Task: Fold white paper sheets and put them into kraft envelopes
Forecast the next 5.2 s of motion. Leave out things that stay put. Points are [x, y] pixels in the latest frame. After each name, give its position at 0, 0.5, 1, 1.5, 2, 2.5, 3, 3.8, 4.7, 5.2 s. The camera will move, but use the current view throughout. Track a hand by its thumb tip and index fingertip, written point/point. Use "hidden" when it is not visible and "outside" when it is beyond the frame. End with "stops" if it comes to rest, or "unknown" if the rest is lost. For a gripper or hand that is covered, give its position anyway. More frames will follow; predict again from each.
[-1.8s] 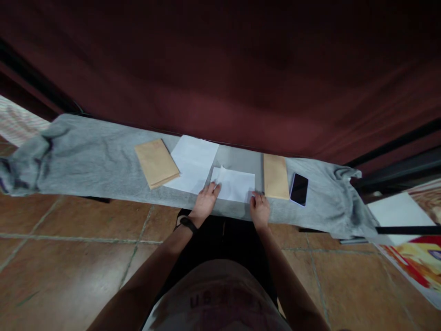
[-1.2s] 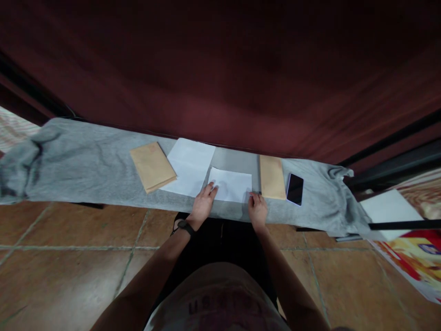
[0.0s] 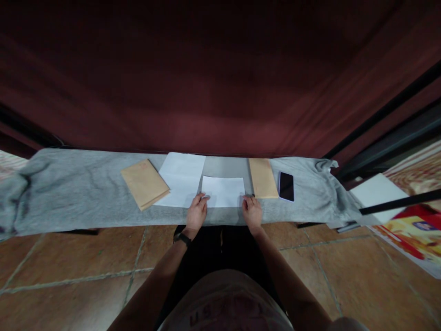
left hand: [205, 203]/[210, 199] [205, 204]/[209, 199] [219, 213]/[223, 198] [218, 213]/[214, 199] [214, 212]/[208, 199] [233, 202]/[228, 190] [222, 195]/[219, 184] [216, 190]/[210, 180] [218, 190]/[216, 180] [218, 198]/[214, 186]
right hand: [245, 202]/[243, 198] [245, 202]/[242, 197] [220, 210]/[220, 199] [227, 212]/[231, 198] [234, 212]/[240, 199] [235, 212]/[241, 199] [231, 200]/[233, 190] [229, 189]/[237, 180] [227, 188]/[232, 178] [230, 191]/[237, 182]

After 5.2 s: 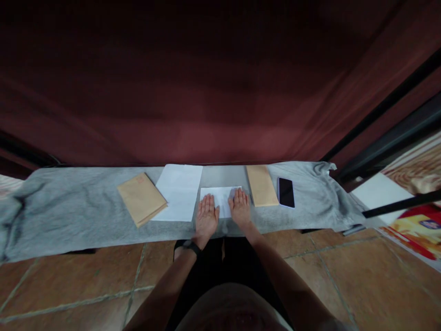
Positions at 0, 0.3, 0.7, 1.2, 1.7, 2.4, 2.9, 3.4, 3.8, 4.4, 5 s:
left hand: [217, 209]/[212, 196] [219, 218]/[217, 204] [212, 220]/[207, 207] [224, 228]/[225, 213] [217, 222]/[213, 210] [219, 200]/[212, 190] [216, 202]/[213, 191] [217, 201]/[211, 190] [217, 199]/[210, 190] [222, 202]/[214, 192] [218, 215]/[213, 203]
right hand: [229, 201]/[235, 190] [224, 215]/[228, 202] [234, 217]/[241, 203] [228, 225]/[229, 211] [237, 225]/[243, 211] [238, 224]/[243, 211] [219, 202]/[219, 192] [228, 197]/[236, 187] [230, 198]/[238, 188] [231, 198]/[239, 188] [229, 199]/[235, 190]

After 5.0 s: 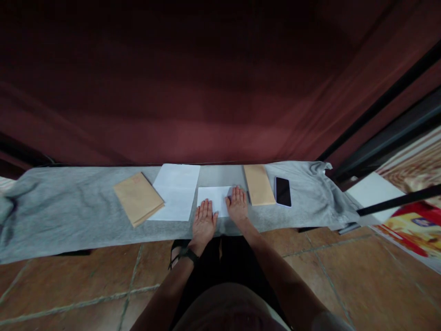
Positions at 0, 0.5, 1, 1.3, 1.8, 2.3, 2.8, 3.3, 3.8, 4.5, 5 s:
left hand: [215, 214]/[211, 202] [215, 218]/[213, 205] [209, 221]/[203, 208] [220, 227]/[220, 211] [215, 222]/[211, 209] [222, 201]/[217, 190] [221, 211]/[220, 198] [228, 225]/[226, 213] [228, 225]/[227, 210] [215, 219]/[210, 206] [206, 210]/[203, 206]
right hand: [226, 199]/[233, 189] [220, 217]/[225, 203] [233, 220]/[239, 205] [227, 223]/[229, 209] [232, 225]/[234, 212] [232, 225]/[234, 211] [233, 223]/[235, 210] [219, 203]/[217, 195] [221, 195]/[222, 186] [230, 211]/[233, 198] [231, 212]/[234, 199]

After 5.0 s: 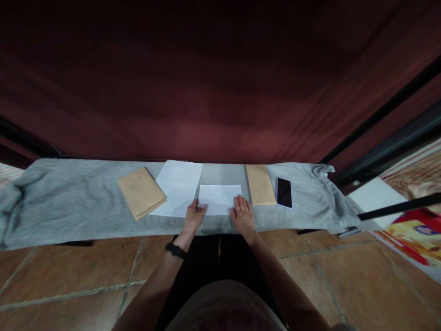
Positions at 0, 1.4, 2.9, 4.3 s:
folded white paper sheet: [220, 200] [222, 183] [224, 196] [221, 201]
right hand: [232, 210]/[236, 198] [221, 203]/[224, 189] [234, 216]/[230, 211] [226, 215]/[226, 202]

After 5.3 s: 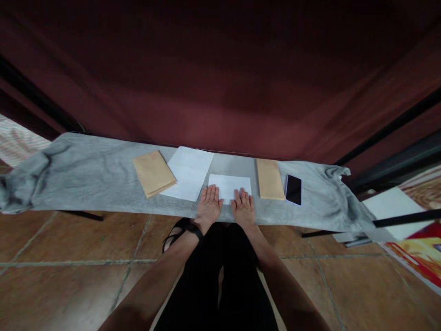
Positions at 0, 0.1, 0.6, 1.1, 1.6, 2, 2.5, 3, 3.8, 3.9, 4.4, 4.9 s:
left hand: [221, 200]/[219, 187] [223, 201]/[223, 187] [228, 200]/[231, 188] [226, 193]/[226, 182] [221, 186]/[217, 176] [226, 192]/[229, 181] [225, 188]/[221, 177] [221, 188]/[216, 177] [227, 198]/[227, 186] [226, 197]/[225, 185] [225, 200]/[223, 186] [220, 203]/[228, 197]
right hand: [233, 202]/[236, 191] [233, 202]/[236, 191] [234, 199]/[234, 191] [227, 188]/[228, 180] [234, 188]/[242, 180] [228, 185]/[228, 178] [232, 186]/[239, 177] [236, 189]/[244, 179] [233, 196]/[236, 184] [234, 196]/[239, 184] [237, 196]/[244, 185] [238, 196]/[244, 186]

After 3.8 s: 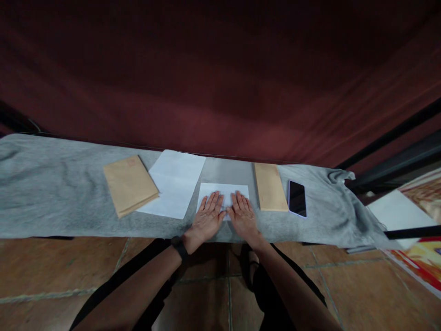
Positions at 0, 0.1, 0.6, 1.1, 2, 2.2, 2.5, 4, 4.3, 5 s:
left hand: [223, 212]/[222, 197] [221, 212]/[219, 197] [220, 215]/[217, 198] [214, 219]/[223, 212] [221, 203]/[223, 189] [219, 200]/[219, 187] [215, 200]/[211, 186] [222, 205]/[222, 192] [220, 202]/[220, 188] [215, 199]/[208, 186]
right hand: [229, 209]/[233, 195] [231, 210]/[236, 195] [234, 210]/[242, 196] [235, 210]/[242, 196] [221, 197]/[223, 187] [224, 197]/[228, 187] [230, 199]/[238, 187] [227, 202]/[230, 191] [227, 200]/[233, 189] [233, 201]/[244, 189]

